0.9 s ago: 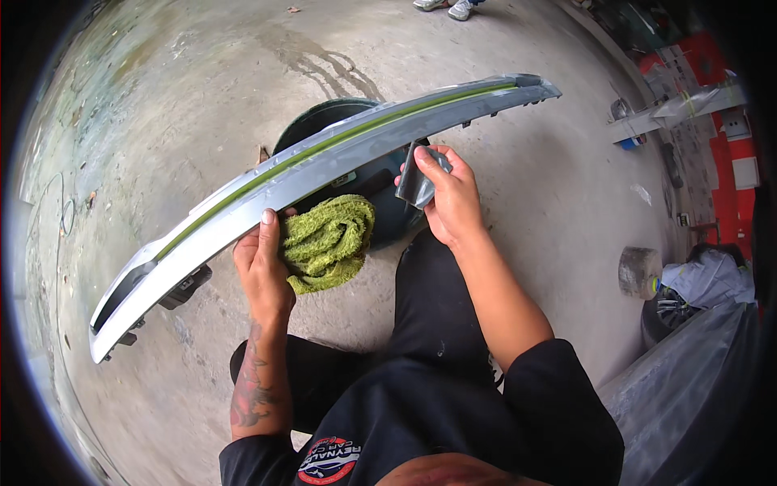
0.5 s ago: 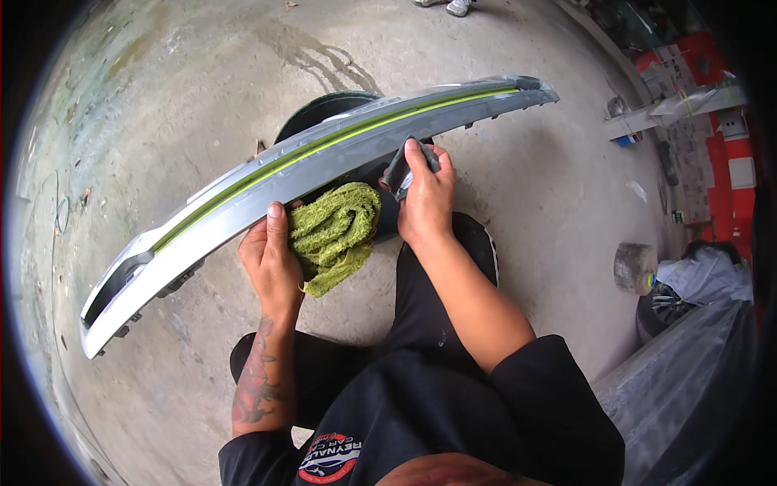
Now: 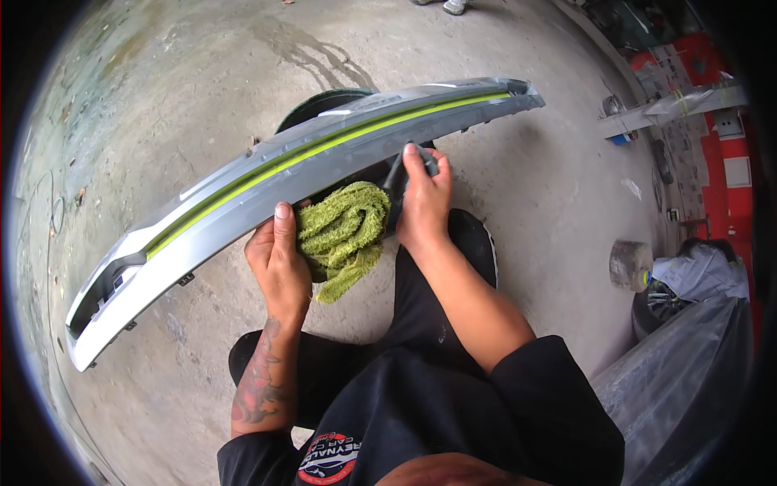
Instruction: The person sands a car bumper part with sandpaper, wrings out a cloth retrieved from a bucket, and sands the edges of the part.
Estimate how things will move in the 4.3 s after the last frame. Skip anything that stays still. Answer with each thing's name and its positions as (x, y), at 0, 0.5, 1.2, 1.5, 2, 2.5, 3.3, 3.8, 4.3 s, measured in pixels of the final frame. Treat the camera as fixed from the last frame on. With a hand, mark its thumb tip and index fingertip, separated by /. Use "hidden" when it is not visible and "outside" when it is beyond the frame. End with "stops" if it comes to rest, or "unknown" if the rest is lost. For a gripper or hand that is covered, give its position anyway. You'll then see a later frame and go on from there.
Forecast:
green cloth: (342, 234) (341, 235) (339, 234) (339, 234) (337, 232) (333, 234) (331, 233) (325, 233) (320, 234)
dark gray folded sandpaper: (404, 174) (392, 177) (399, 166) (409, 160) (411, 155) (390, 157) (403, 149) (397, 164) (406, 167)
left hand: (281, 198)/(304, 201) (279, 200)/(299, 204) (275, 197)/(297, 195) (273, 199)/(299, 198) (271, 198)/(293, 194) (266, 195)/(287, 188) (264, 195)/(286, 191) (251, 196)/(274, 191) (254, 206)/(280, 200)
right hand: (413, 140)/(415, 147) (396, 151)/(400, 153) (398, 137)/(403, 139) (407, 133)/(408, 138) (417, 124)/(421, 129) (390, 126)/(397, 131) (400, 121)/(404, 127) (398, 135)/(404, 135) (401, 138)/(407, 145)

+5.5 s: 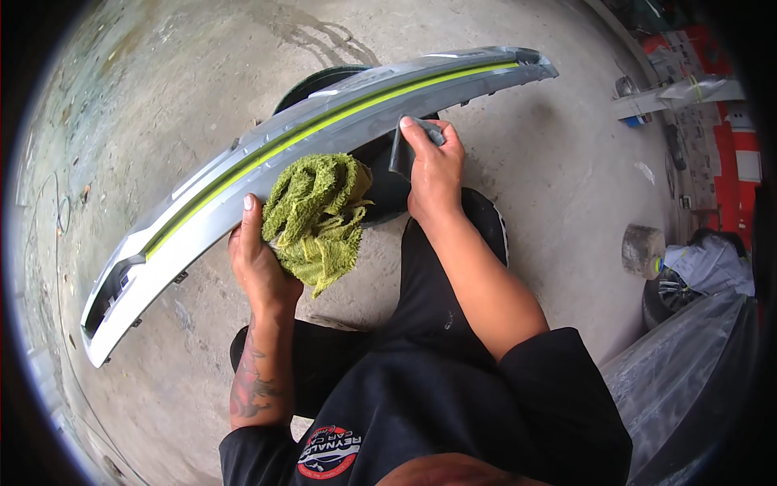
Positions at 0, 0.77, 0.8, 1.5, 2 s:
silver bumper trim with green stripe: (287, 146) (283, 143) (284, 143) (287, 137) (289, 128)
dark gray folded sandpaper: (408, 145) (392, 140) (385, 145) (388, 138) (378, 134)
left hand: (246, 191)/(274, 177) (244, 188)/(272, 172) (243, 188)/(272, 171) (241, 189)/(267, 165) (237, 189)/(261, 166)
right hand: (401, 116)/(410, 121) (391, 118)/(400, 121) (383, 123)/(394, 126) (386, 113)/(396, 120) (357, 122)/(374, 121)

